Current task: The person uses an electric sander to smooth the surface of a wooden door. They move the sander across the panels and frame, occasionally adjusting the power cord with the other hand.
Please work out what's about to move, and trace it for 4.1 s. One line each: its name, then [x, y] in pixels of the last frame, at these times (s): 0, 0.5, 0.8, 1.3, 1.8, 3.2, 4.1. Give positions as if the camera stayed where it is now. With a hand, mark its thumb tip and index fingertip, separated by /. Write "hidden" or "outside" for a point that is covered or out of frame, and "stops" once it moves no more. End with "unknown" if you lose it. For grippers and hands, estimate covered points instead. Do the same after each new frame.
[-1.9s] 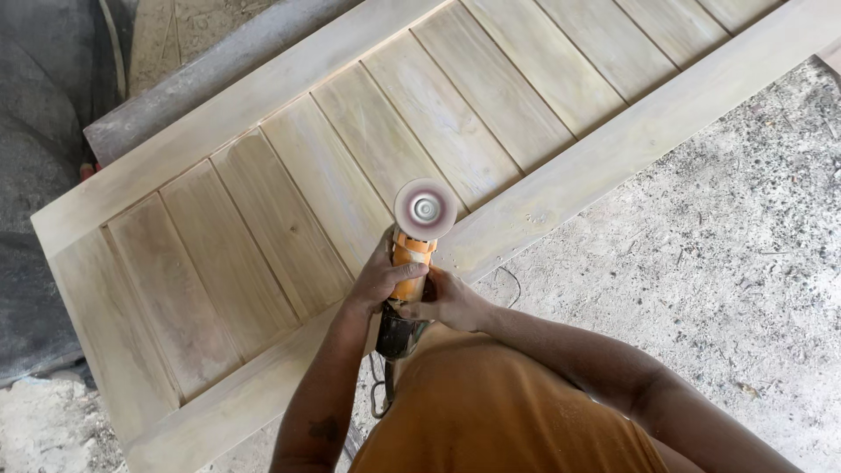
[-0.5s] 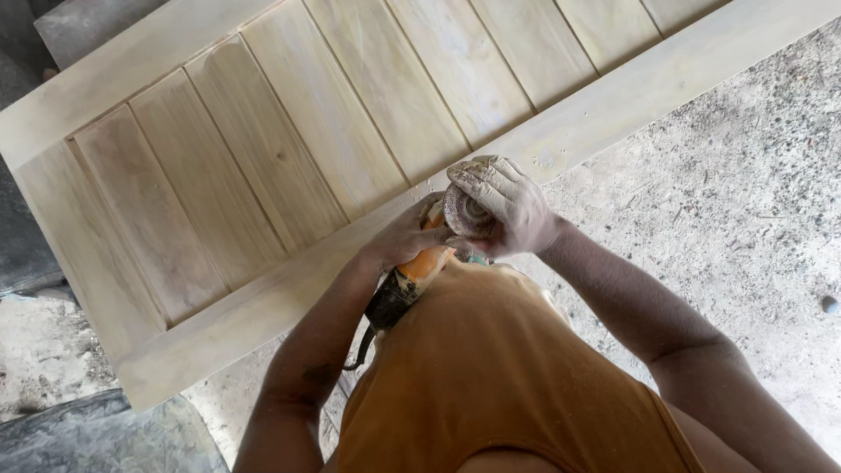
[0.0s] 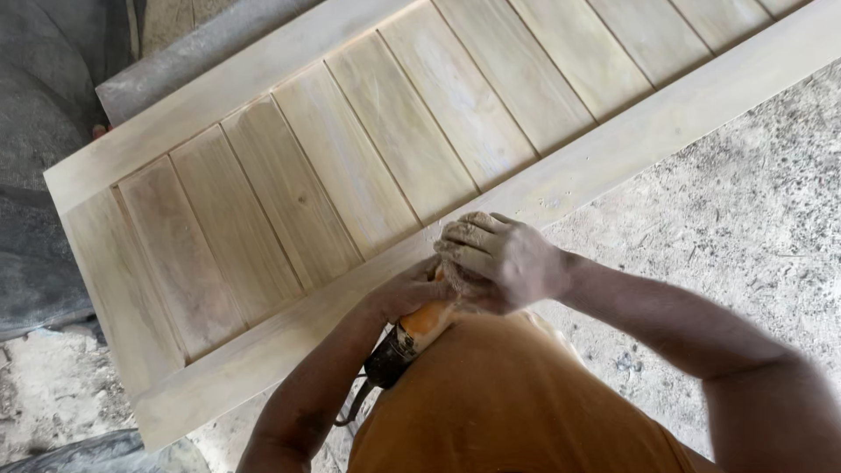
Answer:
orange and black electric sander: [420, 319] [422, 319] [410, 299] [411, 307] [406, 310] [402, 318] [401, 316]
small worn sanding disc: [468, 255] [461, 263] [453, 259] [439, 252] [424, 246] [414, 255] [410, 253]
left hand: [457, 289]/[473, 258] [445, 301]/[463, 265] [419, 270]/[432, 260] [421, 278]/[433, 256] [402, 268]/[422, 256] [401, 275]/[417, 259] [403, 277]/[412, 260]
right hand: [445, 299]/[443, 239] [486, 291]/[454, 254] [432, 305]/[411, 254] [428, 286]/[403, 235] [420, 249]/[426, 236] [414, 253]/[414, 248] [417, 251]/[418, 249]

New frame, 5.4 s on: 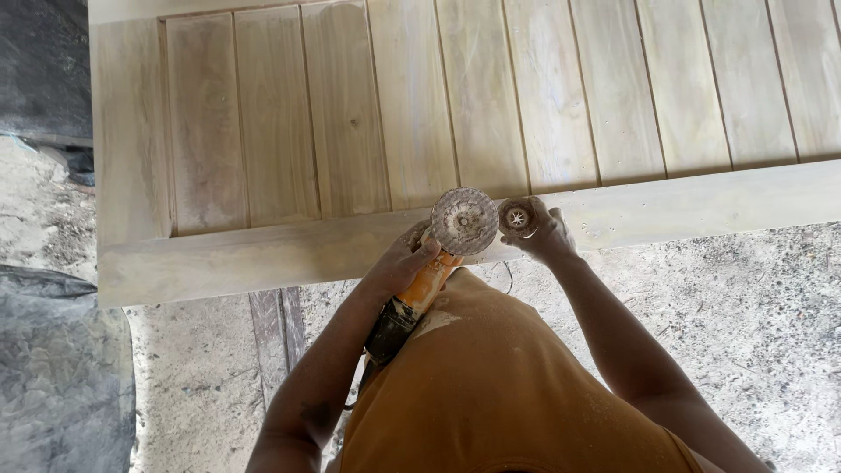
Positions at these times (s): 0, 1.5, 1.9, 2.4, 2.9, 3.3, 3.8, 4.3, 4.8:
orange and black electric sander: [423, 280] [421, 289] [410, 280] [398, 287] [438, 284] [439, 273] [424, 247] [416, 248] [420, 260]
small worn sanding disc: [518, 217] [470, 224] [515, 219] [520, 212] [560, 125] stops
left hand: [437, 241]/[444, 224] [446, 247]/[442, 226] [421, 247]/[432, 220] [418, 268]/[411, 234] [461, 271]/[449, 232] [475, 259]/[465, 217] [458, 242]/[461, 204] [451, 244]/[464, 214] [455, 255]/[470, 226]
right hand: [503, 241]/[527, 200] [462, 258]/[473, 186] [532, 188]/[540, 173] [525, 217]/[528, 218] [520, 236]/[515, 218] [512, 230]/[512, 210] [479, 217]/[490, 216] [467, 221]/[469, 212] [477, 238]/[490, 241]

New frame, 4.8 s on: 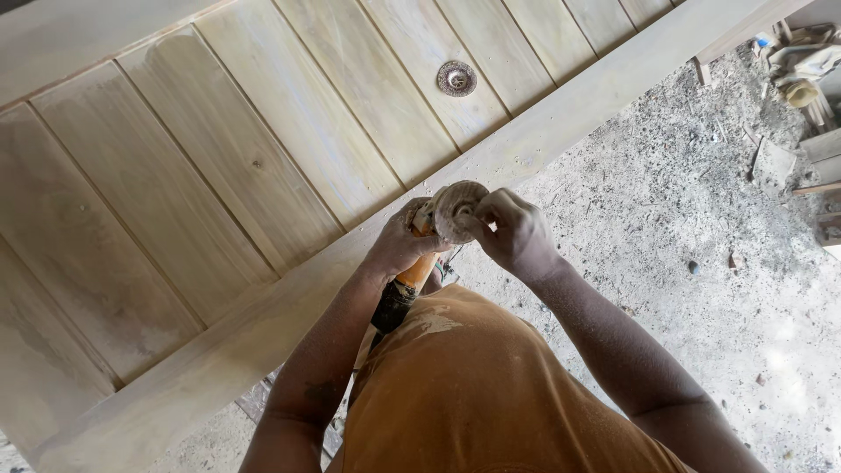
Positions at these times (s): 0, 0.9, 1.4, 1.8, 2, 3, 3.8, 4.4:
orange and black electric sander: [418, 263] [424, 248] [450, 224] [521, 215] [600, 196] [821, 75] outside outside
left hand: [450, 243]/[444, 209] [453, 233]/[448, 199] [484, 207]/[473, 169] [552, 198]/[528, 159] [605, 194]/[591, 150] [839, 85]/[835, 63] outside outside
right hand: [466, 219]/[478, 215] [479, 227]/[487, 226] [523, 213]/[549, 162] [580, 209]/[586, 177] [642, 178]/[648, 149] outside outside outside

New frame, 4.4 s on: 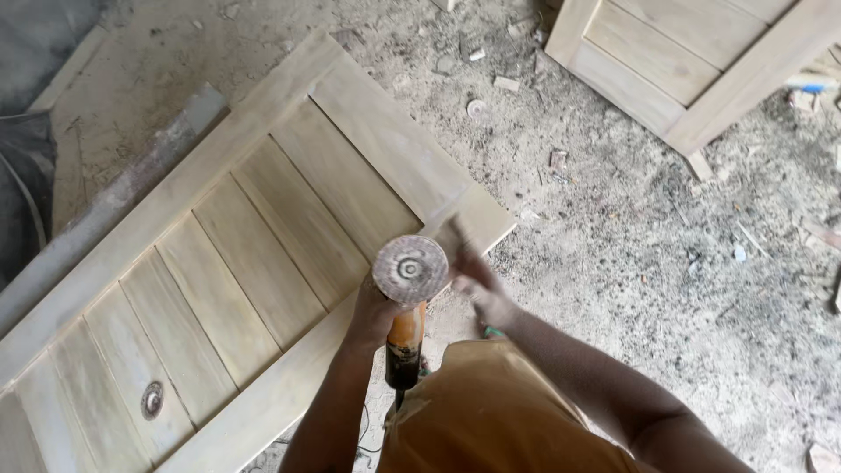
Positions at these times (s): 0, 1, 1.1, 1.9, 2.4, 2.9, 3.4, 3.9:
orange and black electric sander: [407, 319] [412, 320] [399, 330] [427, 299] [496, 206] [379, 324] [464, 233] [481, 161]
left hand: [415, 293]/[411, 257] [392, 412]/[400, 345] [385, 421]/[394, 356] [310, 356]/[284, 340] [296, 356]/[277, 347] [297, 362]/[277, 350] [324, 342]/[299, 334] [496, 273]/[470, 243]
right hand: [452, 293]/[445, 235] [414, 304]/[402, 287] [398, 318]/[393, 297] [419, 315]/[432, 298] [472, 213]/[486, 200] [379, 344]/[391, 327] [455, 255]/[461, 239] [478, 184]/[480, 168]

